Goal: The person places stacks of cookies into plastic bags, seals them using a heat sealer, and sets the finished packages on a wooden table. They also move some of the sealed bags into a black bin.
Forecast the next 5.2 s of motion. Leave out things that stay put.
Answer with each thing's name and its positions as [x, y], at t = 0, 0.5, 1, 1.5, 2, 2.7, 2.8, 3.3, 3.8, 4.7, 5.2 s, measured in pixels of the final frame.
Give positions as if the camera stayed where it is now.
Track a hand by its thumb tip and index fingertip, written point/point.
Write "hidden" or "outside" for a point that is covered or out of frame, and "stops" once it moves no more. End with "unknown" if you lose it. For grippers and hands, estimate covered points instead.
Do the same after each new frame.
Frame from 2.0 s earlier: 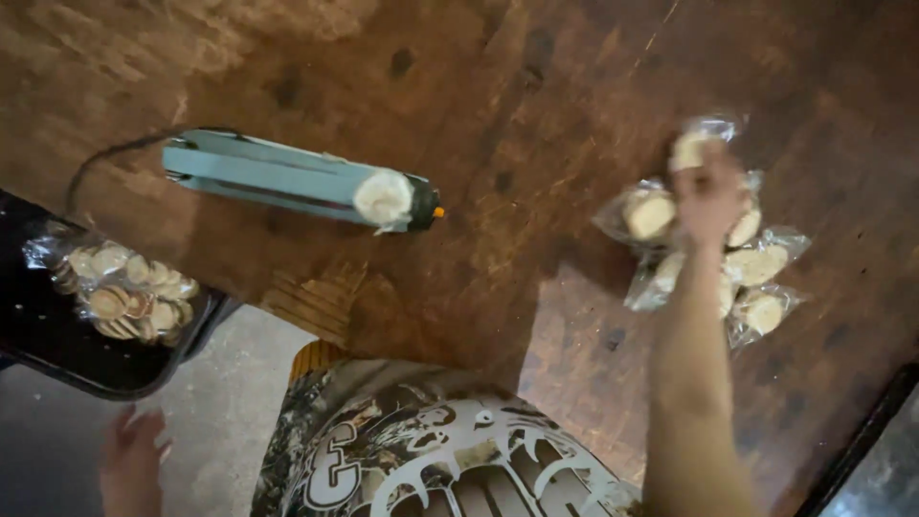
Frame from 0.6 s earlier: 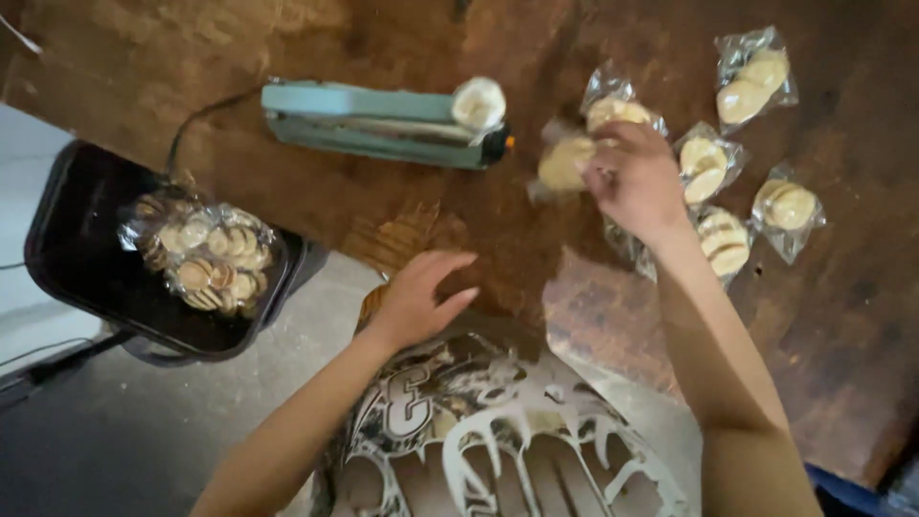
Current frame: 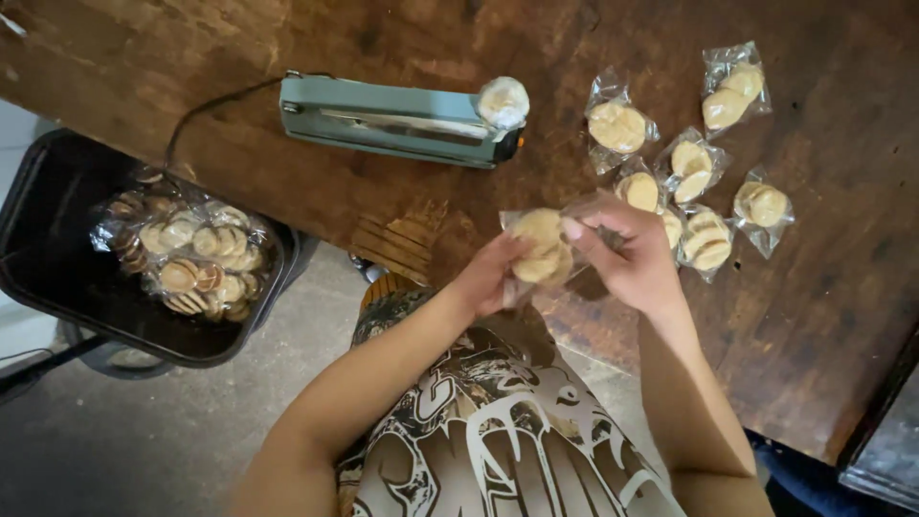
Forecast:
clear bag of cookies: [540, 246] [522, 217] [420, 162] [414, 169] [411, 168] [428, 151] [447, 172] [258, 250] [205, 261] stops
clear bag of cookies: [617, 125] [617, 125] [617, 125] [617, 125] [617, 125] [617, 125] [617, 125] [617, 153] [557, 244] [489, 183] [418, 165]
left hand: [527, 238]/[547, 226] [532, 232]/[527, 203] [423, 150]/[410, 146] [425, 160]/[399, 155] [417, 155]/[399, 156] [442, 142]/[426, 132] [458, 170]/[440, 155] [265, 259]/[254, 240] [448, 232]/[463, 220] [493, 180]/[481, 166] [417, 158]/[403, 150]
right hand: [569, 231]/[567, 226] [559, 215]/[554, 183] [520, 97]/[514, 71] [481, 78]/[483, 61] [476, 76]/[482, 69] [567, 47]/[570, 26] [628, 116]/[624, 63] [665, 150]/[658, 140] [629, 232]/[626, 238] [638, 136]/[628, 71] [474, 72]/[477, 65]

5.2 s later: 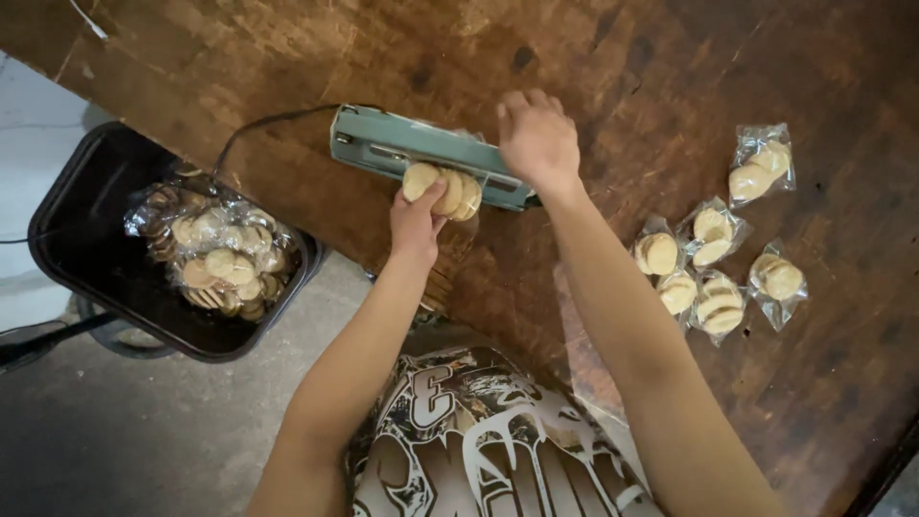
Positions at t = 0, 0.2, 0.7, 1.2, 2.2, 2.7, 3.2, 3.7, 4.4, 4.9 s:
teal heat sealer: [437, 157] [437, 151] [441, 146] [449, 137] [432, 151] [432, 151] [432, 151] [432, 151] [440, 147] [434, 142]
clear bag of cookies: [441, 191] [443, 187] [447, 185] [448, 175] [219, 257] stops
clear bag of cookies: [761, 168] [761, 168] [761, 168] [761, 168] [686, 207] [509, 271] [496, 280] [511, 237] [445, 180] [444, 173]
left hand: [440, 182]/[426, 173] [443, 181]/[434, 174] [448, 178]/[439, 173] [461, 168]/[428, 162] [388, 266]/[388, 252] [512, 277]/[526, 259] [491, 263]/[502, 251] [513, 230]/[503, 216] [441, 173]/[433, 166] [443, 172]/[432, 168]
right hand: [503, 110]/[506, 103] [507, 113]/[513, 104] [513, 116]/[519, 103] [510, 115]/[514, 99] [760, 216]/[766, 218] [562, 308]/[557, 276] [535, 273]/[524, 251] [632, 182]/[651, 138] [510, 104]/[516, 85] [511, 109]/[518, 86]

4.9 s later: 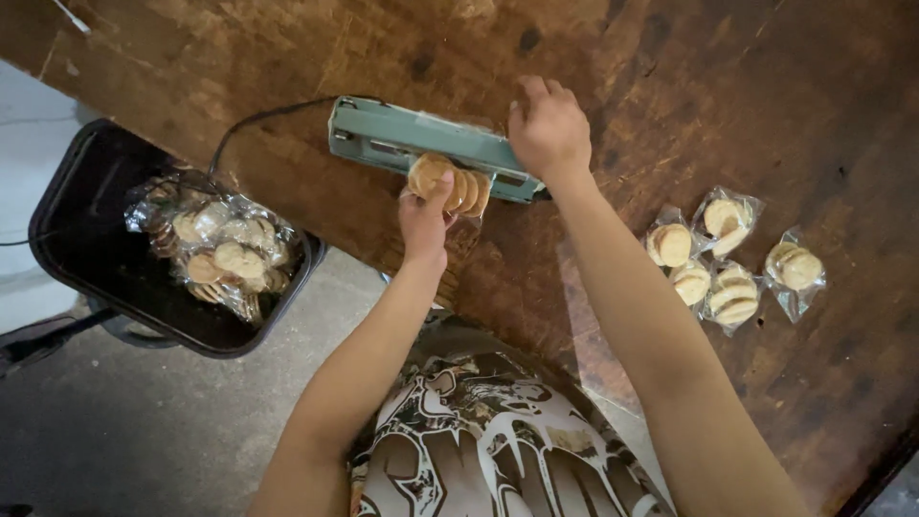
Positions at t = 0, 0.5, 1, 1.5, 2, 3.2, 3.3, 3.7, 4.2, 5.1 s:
teal heat sealer: [437, 148] [440, 142] [444, 151] [444, 151] [444, 151] [444, 151] [444, 151] [439, 158] [449, 155] [444, 169]
clear bag of cookies: [448, 184] [450, 173] [353, 275] [188, 277] stops
clear bag of cookies: [725, 223] [725, 223] [733, 217] [719, 216] [543, 274] [524, 238] [498, 213] [445, 188] [453, 190] [459, 209]
left hand: [447, 176]/[435, 169] [458, 165]/[424, 161] [328, 268]/[347, 262] [352, 241]/[361, 235] [514, 246]/[541, 243] [530, 233]/[502, 206] [504, 201]/[470, 185] [448, 173]/[418, 171] [456, 183]/[445, 173] [475, 212]/[455, 185]
right hand: [516, 106]/[523, 80] [513, 99]/[519, 83] [705, 254]/[706, 221] [740, 233]/[750, 230] [572, 317]/[583, 268] [632, 176]/[642, 126] [660, 146]/[689, 104] [512, 117]/[519, 75] [530, 111]/[544, 75] [627, 143]/[645, 111]

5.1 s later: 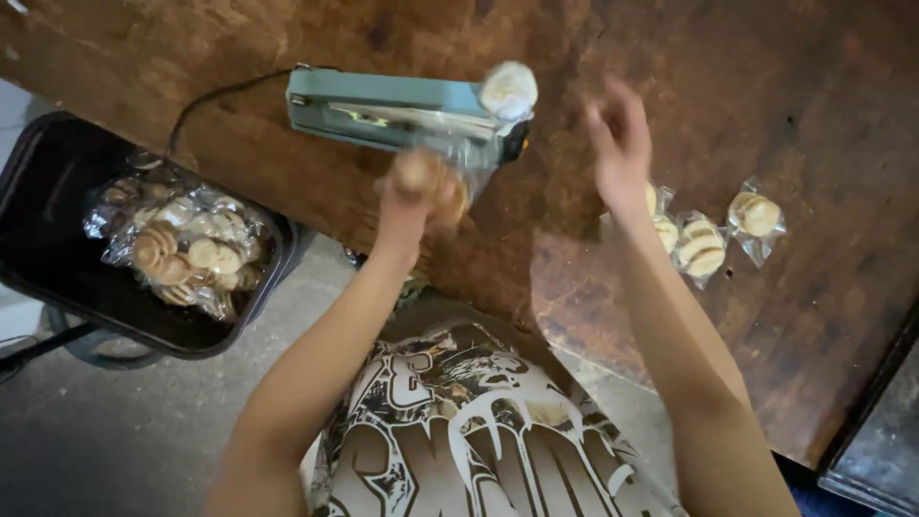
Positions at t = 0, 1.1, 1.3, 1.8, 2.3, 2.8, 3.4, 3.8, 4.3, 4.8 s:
teal heat sealer: [406, 113] [406, 113] [406, 113] [406, 113] [406, 113] [418, 140] [414, 138] [425, 135] [420, 149] [420, 149]
clear bag of cookies: [432, 182] [185, 269] stops
clear bag of cookies: [649, 200] [504, 260] [490, 261] [494, 259] [498, 224] [433, 177] [428, 177] [435, 170] [461, 198] [384, 251]
clear bag of cookies: [663, 234] [663, 234] [663, 234] [663, 234] [663, 234] [663, 234] [663, 234] [663, 234] [613, 237] [567, 240]
left hand: [450, 190]/[430, 166] [463, 245]/[502, 241] [473, 236]/[494, 224] [487, 265]/[502, 233] [501, 216]/[494, 202] [430, 173]/[418, 160] [430, 173]/[424, 169] [451, 182]/[428, 173] [479, 211]/[459, 183] [408, 262]/[389, 228]
right hand: [592, 117]/[608, 86] [572, 259]/[582, 265] [574, 264]/[588, 256] [526, 286]/[526, 263] [591, 172]/[595, 127] [504, 112]/[488, 78] [489, 93]/[495, 81] [501, 92]/[508, 80] [652, 203]/[678, 188] [569, 247]/[591, 223]

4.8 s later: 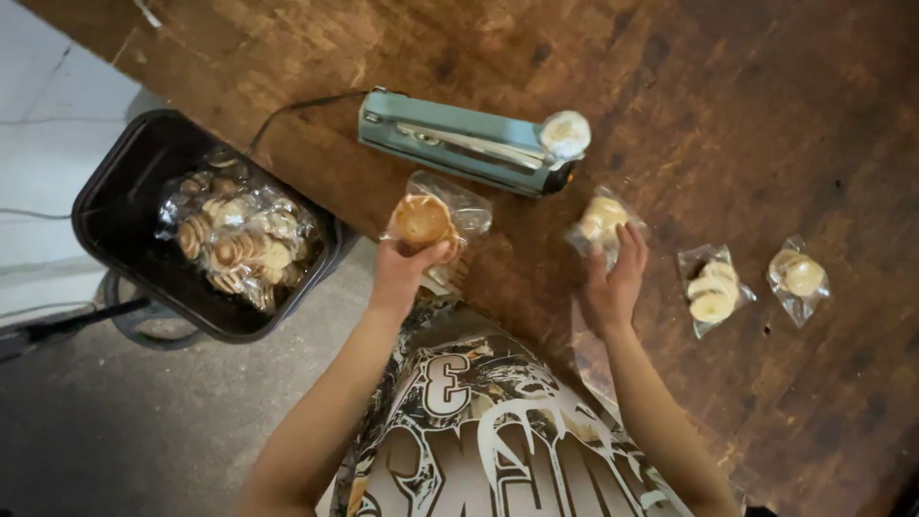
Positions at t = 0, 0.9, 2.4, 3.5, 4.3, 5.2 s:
clear bag of cookies: [428, 225] [221, 240] stops
clear bag of cookies: [603, 223] [575, 203] [529, 259] [489, 188] [469, 164] [470, 165]
left hand: [445, 245]/[430, 213] [455, 254]/[451, 247] [512, 251]/[510, 245] [488, 192]/[476, 183] [458, 178]/[456, 182] [474, 179]/[458, 172]
right hand: [600, 249]/[623, 228] [593, 222]/[598, 213] [553, 265]/[551, 250] [668, 124]/[659, 131] [525, 104]/[533, 101] [536, 94]/[542, 89]

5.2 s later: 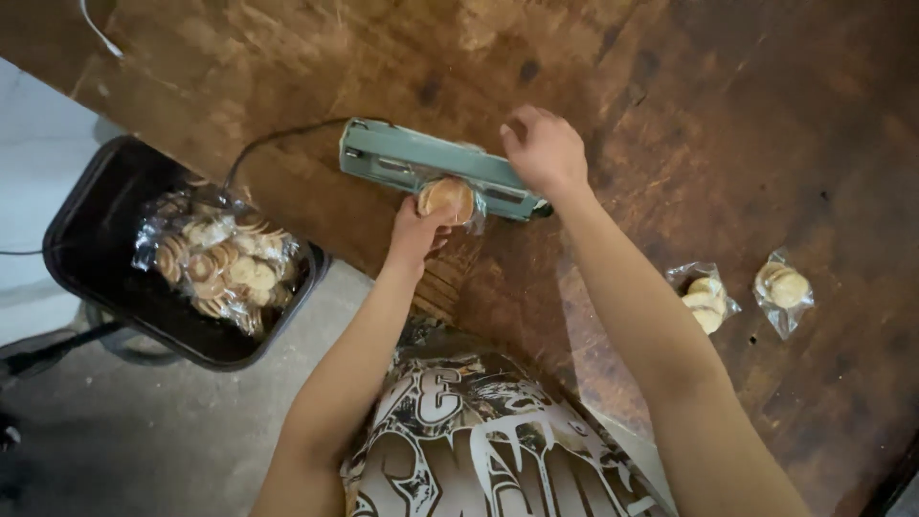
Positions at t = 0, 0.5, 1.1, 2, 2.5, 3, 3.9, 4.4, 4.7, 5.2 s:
clear bag of cookies: [448, 201] [484, 234] [458, 231] [466, 292] [206, 292] [198, 303] hidden hidden hidden hidden
clear bag of cookies: [704, 300] [704, 300] [704, 300] [704, 300] [686, 317] [553, 286] [495, 299] [490, 284] [497, 280] [507, 269]
left hand: [454, 206]/[438, 199] [485, 253]/[484, 244] [456, 227]/[439, 219] [474, 314]/[469, 267] [244, 286]/[194, 283] [430, 263]/[414, 249] [478, 268]/[504, 263] [482, 271]/[490, 241] [508, 288]/[507, 238] [523, 279]/[521, 239]
right hand: [509, 124]/[514, 118] [539, 286]/[530, 272] [487, 260]/[496, 225] [615, 264]/[633, 246] [669, 307]/[707, 302] [593, 257]/[558, 238] [524, 309]/[532, 289] [525, 299]/[534, 297] [519, 308]/[514, 276] [537, 279]/[535, 238]

